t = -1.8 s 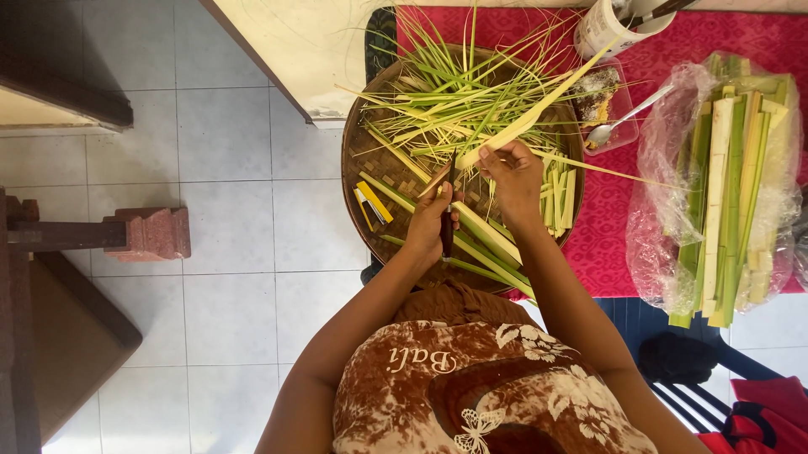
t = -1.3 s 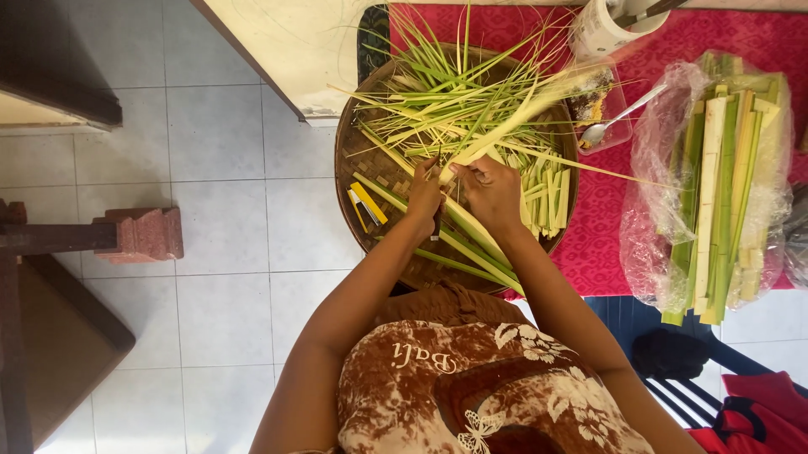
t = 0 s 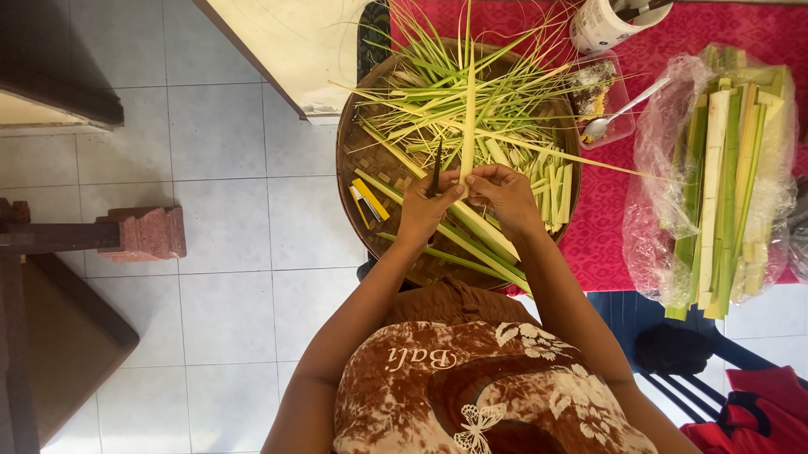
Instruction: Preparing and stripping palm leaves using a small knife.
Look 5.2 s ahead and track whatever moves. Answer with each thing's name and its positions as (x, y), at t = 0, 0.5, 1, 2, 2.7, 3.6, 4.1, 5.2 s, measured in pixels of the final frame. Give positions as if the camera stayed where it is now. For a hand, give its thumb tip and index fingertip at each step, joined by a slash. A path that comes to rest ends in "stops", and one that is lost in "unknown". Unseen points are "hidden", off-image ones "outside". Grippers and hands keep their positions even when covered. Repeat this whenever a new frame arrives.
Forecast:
small dark-handled knife: (436, 177) (454, 202) (461, 196) (460, 195) (458, 193) (436, 202) (425, 206) hidden
pale yellow tapered palm leaf: (468, 126) (482, 131) (481, 135) (484, 131) (471, 131) (462, 187) (457, 188) (465, 147)
left hand: (461, 186)/(461, 174) (463, 192)/(470, 175) (465, 203)/(470, 175) (460, 205)/(465, 178) (454, 202)/(462, 171) (425, 217)/(435, 201) (430, 186)/(445, 188) (449, 193)/(451, 182)
right hand: (471, 178)/(472, 174) (484, 173)/(481, 176) (480, 182)/(480, 186) (479, 182)/(481, 189) (469, 187)/(473, 193) (472, 203)/(475, 205) (465, 216)/(468, 218) (501, 208)/(502, 209)

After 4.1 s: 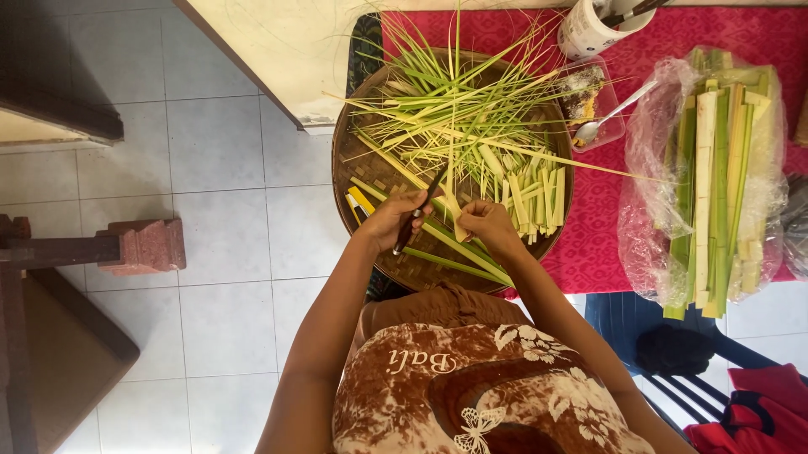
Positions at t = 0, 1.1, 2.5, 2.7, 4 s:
small dark-handled knife: (419, 211) hidden hidden hidden (332, 203)
pale yellow tapered palm leaf: (451, 192) (458, 152) hidden hidden hidden
narrow dark green palm leaf: hidden hidden (420, 228) (420, 228) (405, 214)
left hand: (423, 190)/(439, 192) (443, 197)/(445, 187) (346, 175)/(351, 172) (351, 181)/(359, 177) (347, 187)/(348, 188)
right hand: (459, 219)/(462, 221) (493, 210)/(495, 211) (458, 221)/(463, 213) (460, 223)/(466, 217) (426, 237)/(435, 225)

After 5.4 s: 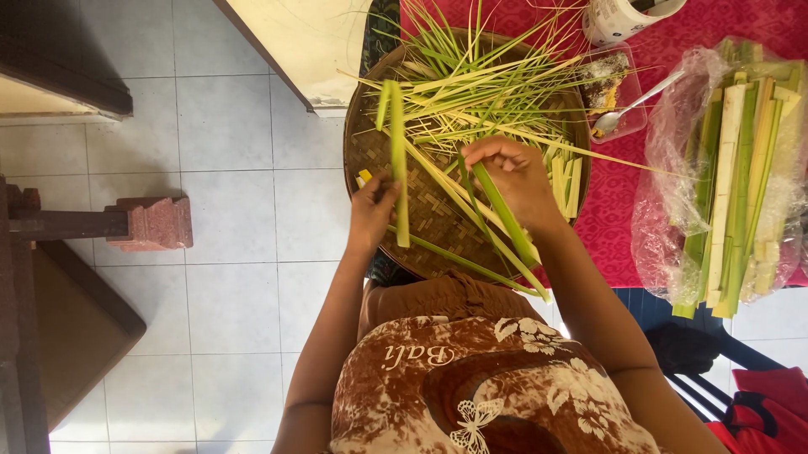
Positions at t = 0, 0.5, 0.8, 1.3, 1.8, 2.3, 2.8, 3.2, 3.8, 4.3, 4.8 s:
small dark-handled knife: (377, 194) (439, 188) (444, 188) (439, 189) (435, 190) (432, 193) (425, 208) (451, 195) (455, 203) (441, 184) (448, 200)
wide light green palm leaf: (398, 154) (456, 191) (458, 202) (462, 202) (449, 192) (459, 179) (472, 171) (450, 182) (450, 187) (431, 167) (432, 188)
narrow dark green palm leaf: (497, 204) (467, 132) (462, 133) (458, 146) (460, 152) (451, 161) stops
left hand: (394, 184)/(394, 173) (452, 195)/(455, 183) (457, 198)/(462, 186) (459, 202)/(459, 189) (448, 197)/(451, 193) (452, 196)/(448, 186) (431, 181)/(445, 175) (450, 197)/(458, 194) (451, 212)/(461, 198) (442, 192)/(444, 169) (452, 209)/(456, 190)
right hand: (476, 162)/(470, 159) (474, 156)/(463, 150) (470, 153)/(459, 148) (474, 162)/(460, 153) (463, 175)/(463, 166) (462, 178)/(456, 178) (482, 181)/(472, 181) (467, 195)/(459, 203) (470, 199)/(464, 210) (463, 186)/(444, 195) (477, 186)/(467, 191)

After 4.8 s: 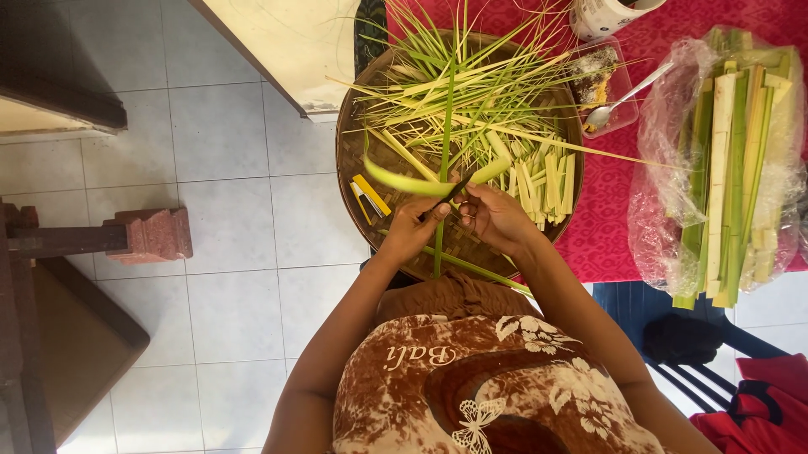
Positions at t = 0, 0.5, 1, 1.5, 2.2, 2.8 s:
small dark-handled knife: (443, 199) (449, 200) (453, 192) (464, 199) (477, 206) (470, 197)
wide light green palm leaf: (427, 188) (428, 209) (448, 224) (506, 216) (518, 199) (492, 194)
left hand: (448, 208)/(451, 189) (449, 207)/(457, 182) (450, 200)/(458, 177) (477, 184)/(473, 187) (484, 218)/(471, 236) (488, 207)/(482, 206)
right hand: (472, 184)/(462, 189) (464, 193)/(457, 202) (454, 224)/(449, 233) (505, 258)/(500, 265) (498, 236)/(491, 243) (485, 230)/(485, 232)

